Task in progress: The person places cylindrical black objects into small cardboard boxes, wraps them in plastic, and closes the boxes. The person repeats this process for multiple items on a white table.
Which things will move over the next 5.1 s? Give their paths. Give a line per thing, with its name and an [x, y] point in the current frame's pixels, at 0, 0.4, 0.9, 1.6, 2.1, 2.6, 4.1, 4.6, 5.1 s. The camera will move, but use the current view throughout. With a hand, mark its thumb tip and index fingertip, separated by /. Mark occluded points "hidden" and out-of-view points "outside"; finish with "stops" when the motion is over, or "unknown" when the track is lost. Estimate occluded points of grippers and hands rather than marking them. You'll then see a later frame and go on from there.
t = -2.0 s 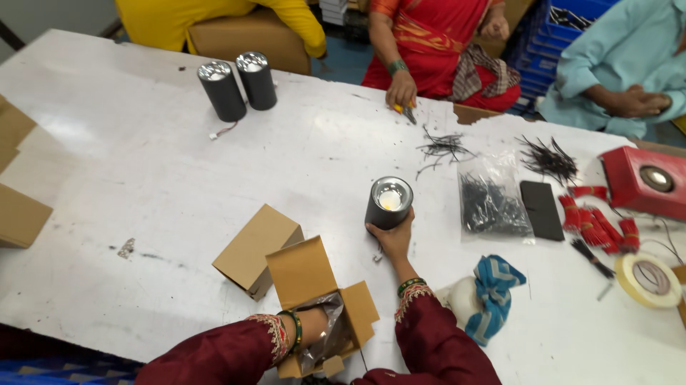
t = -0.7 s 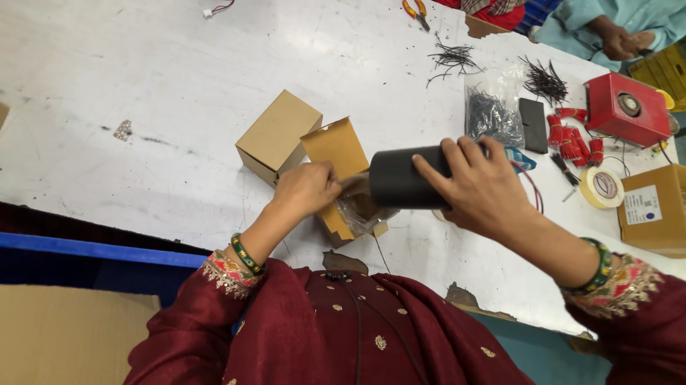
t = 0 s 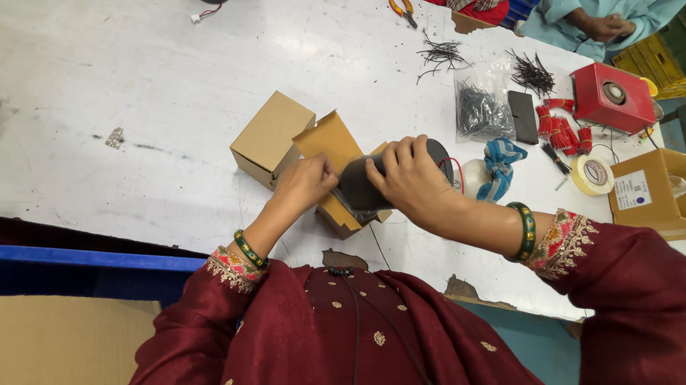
black cylindrical lamp: [388, 178] [395, 167] [397, 171] [362, 199] [348, 180] [349, 182] [353, 196] [326, 178] [321, 192]
small cardboard box: [345, 198] [341, 196] [345, 198] [346, 203] [341, 185] [342, 184] [341, 189] [327, 180] [324, 178]
clear plastic bag: [354, 206] [351, 198] [369, 210] [369, 213] [350, 175] [353, 175] [367, 196] [339, 180] [334, 184]
left hand: [334, 177]/[327, 178] [332, 175]/[333, 161] [351, 196]/[350, 192] [350, 165]/[346, 164] [328, 146]/[319, 146] [329, 220]/[341, 217] [362, 183]/[368, 179] [368, 194]/[367, 190] [329, 182]/[336, 176]
right hand: [399, 183]/[373, 155] [410, 175]/[385, 138] [405, 179]/[380, 145] [358, 180]/[346, 156] [393, 170]/[391, 135] [379, 185]/[390, 186] [390, 188]/[386, 200] [379, 190]/[372, 195] [362, 186]/[356, 195]

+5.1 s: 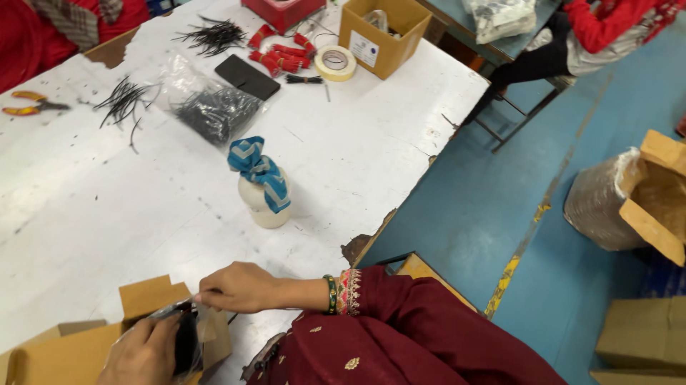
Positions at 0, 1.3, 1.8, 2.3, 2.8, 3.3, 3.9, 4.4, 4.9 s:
black cylindrical lamp: [180, 340] [194, 317] [184, 320] [194, 313] [190, 312] [202, 307] [205, 327] [219, 307] hidden
small cardboard box: [161, 337] [179, 324] [169, 329] [183, 322] [189, 324] [196, 315] [192, 323] [200, 311] [191, 320]
clear plastic bag: [177, 326] [187, 311] [175, 319] [185, 313] [182, 312] [198, 306] [196, 335] [217, 310] hidden
left hand: [174, 326]/[174, 313] [189, 318]/[190, 302] [208, 357]/[127, 314] [193, 324]/[176, 312] [222, 311]/[198, 309] [211, 309]/[204, 310] [171, 322]/[149, 314] [174, 329]/[133, 329] [189, 336]/[163, 328]
right hand: [197, 300]/[208, 304] [212, 293]/[219, 294] [214, 308]/[174, 298] [204, 301]/[199, 302] [211, 305]/[203, 311] [210, 256]/[201, 249] [199, 313]/[168, 279] [202, 306]/[174, 273] [215, 310]/[203, 311]

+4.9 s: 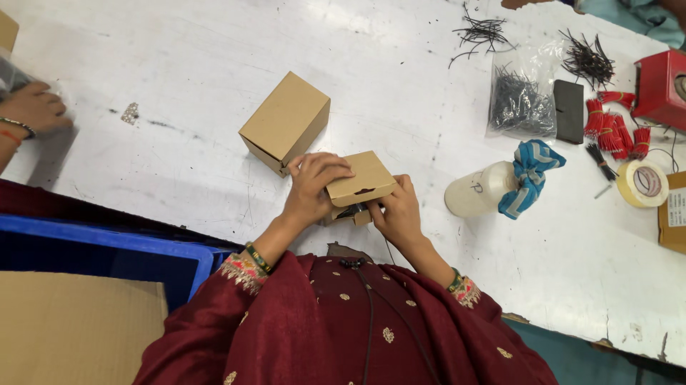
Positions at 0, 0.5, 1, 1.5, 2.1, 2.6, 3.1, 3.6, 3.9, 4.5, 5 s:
small cardboard box: [358, 188] [355, 188] [351, 187] [352, 188] [353, 184] [372, 177] [246, 28] [224, 60] outside outside outside
small cardboard box: [285, 122] [285, 122] [285, 122] [285, 122] [285, 122] [285, 122] [285, 122] [285, 122] [285, 122] [292, 112] [360, 172]
left hand: [347, 193]/[352, 173] [351, 217]/[354, 205] [348, 229]/[357, 208] [346, 225]/[358, 209] [353, 231]/[360, 206] [376, 206]/[377, 152] [265, 33]/outside [236, 72]/[210, 25] outside [318, 138]/[309, 86] [343, 147]/[349, 158]
right hand: [367, 201]/[365, 193] [370, 233]/[376, 230] [365, 227]/[366, 215] [361, 229]/[363, 217] [363, 212]/[371, 209] [410, 205]/[419, 193] [418, 216]/[427, 206] [397, 204]/[405, 194] [391, 212]/[397, 204] [379, 217]/[383, 209] [351, 213]/[383, 173]

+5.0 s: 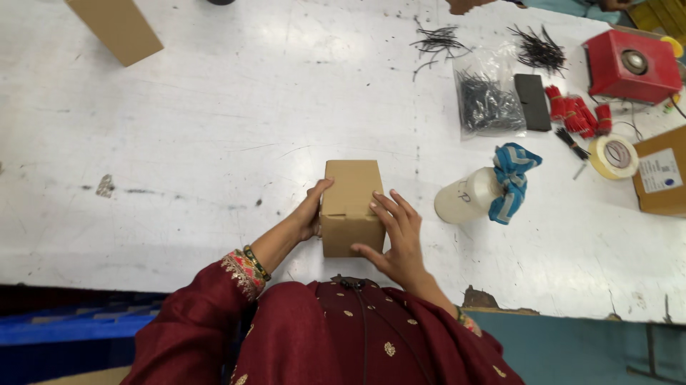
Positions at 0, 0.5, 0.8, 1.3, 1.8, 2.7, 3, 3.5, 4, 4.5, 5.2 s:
small cardboard box: [352, 206] [367, 194] [358, 219] [353, 225] [349, 208] [345, 200] [348, 208] [331, 199] [356, 229] [387, 237] [376, 248]
black cylindrical lamp: [221, 2] [221, 2] [221, 2] [221, 2] [221, 2] [221, 2] [221, 2] [225, 2] [255, 82] [308, 185] [301, 191]
clear plastic bag: hidden hidden hidden hidden hidden hidden hidden hidden [335, 243] [369, 256] [367, 255]
left hand: [329, 180]/[336, 187] [346, 200]/[333, 202] [361, 213]/[354, 185] [345, 229]/[336, 211] [326, 209]/[330, 202] outside outside outside [243, 72]/[209, 24] [324, 206]/[321, 147] [347, 224]/[345, 215]
right hand: [351, 247]/[374, 204] [373, 232]/[374, 178] [363, 240]/[359, 182] [358, 257]/[345, 205] [345, 238]/[343, 196] [352, 212]/[368, 196] [350, 224]/[364, 210] [336, 210]/[345, 191] [406, 225]/[410, 217] [442, 203]/[428, 195] [415, 204]/[426, 194]

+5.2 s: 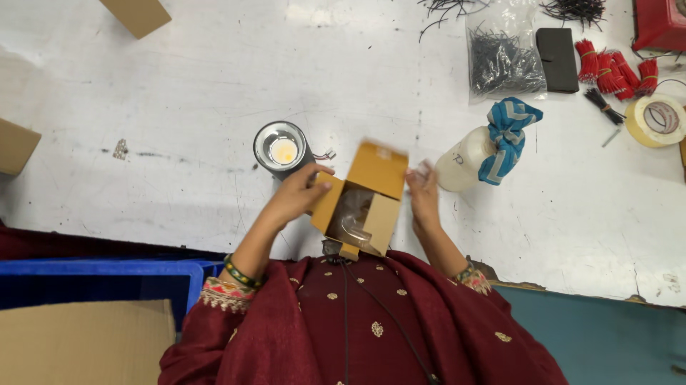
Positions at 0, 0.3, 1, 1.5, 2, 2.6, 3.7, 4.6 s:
black cylindrical lamp: [283, 151] [283, 151] [283, 151] [283, 151] [283, 151] [283, 151] [268, 141] [414, 207]
clear plastic bag: [353, 219] [358, 219] [366, 221] [371, 220] [367, 210] [369, 221] [347, 215] [327, 208]
left hand: [329, 186]/[330, 178] [324, 203]/[332, 199] [313, 200]/[299, 177] [347, 242]/[357, 225] [323, 206]/[332, 200] [350, 246]/[390, 208] [273, 145]/[242, 101] [338, 250]/[372, 155]
right hand: [406, 169]/[422, 160] [367, 231]/[387, 185] [417, 212]/[427, 191] [388, 231]/[385, 225] [417, 236]/[419, 235] [390, 243]/[409, 235] [392, 216]/[400, 202] [457, 252]/[496, 191]

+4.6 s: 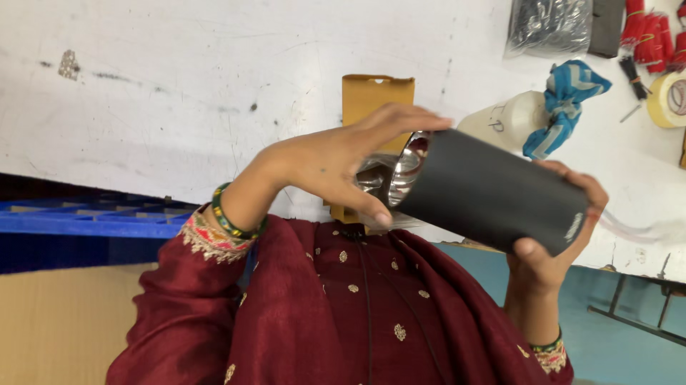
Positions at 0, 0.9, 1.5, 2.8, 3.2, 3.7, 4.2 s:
small cardboard box: [375, 176] [372, 179] [381, 163] [385, 171] [388, 171] [397, 172] [395, 173]
black cylindrical lamp: [488, 192] [429, 202] [408, 179] [438, 192] [406, 175] [404, 171] [401, 168]
clear plastic bag: [377, 182] [371, 195] [365, 179] [388, 169] [409, 157] [416, 152] [413, 147]
left hand: [385, 230]/[444, 123] [380, 139]/[373, 139] [386, 130]/[376, 125] [411, 124]/[407, 124] [406, 128]/[399, 131] [373, 212]/[367, 187] [376, 208]/[378, 192]
right hand: [523, 245]/[569, 178] [456, 245]/[429, 228] [431, 222]/[389, 216] [434, 236]/[439, 202] [417, 197]/[434, 135] [419, 210]/[410, 192] [406, 209]/[395, 203]

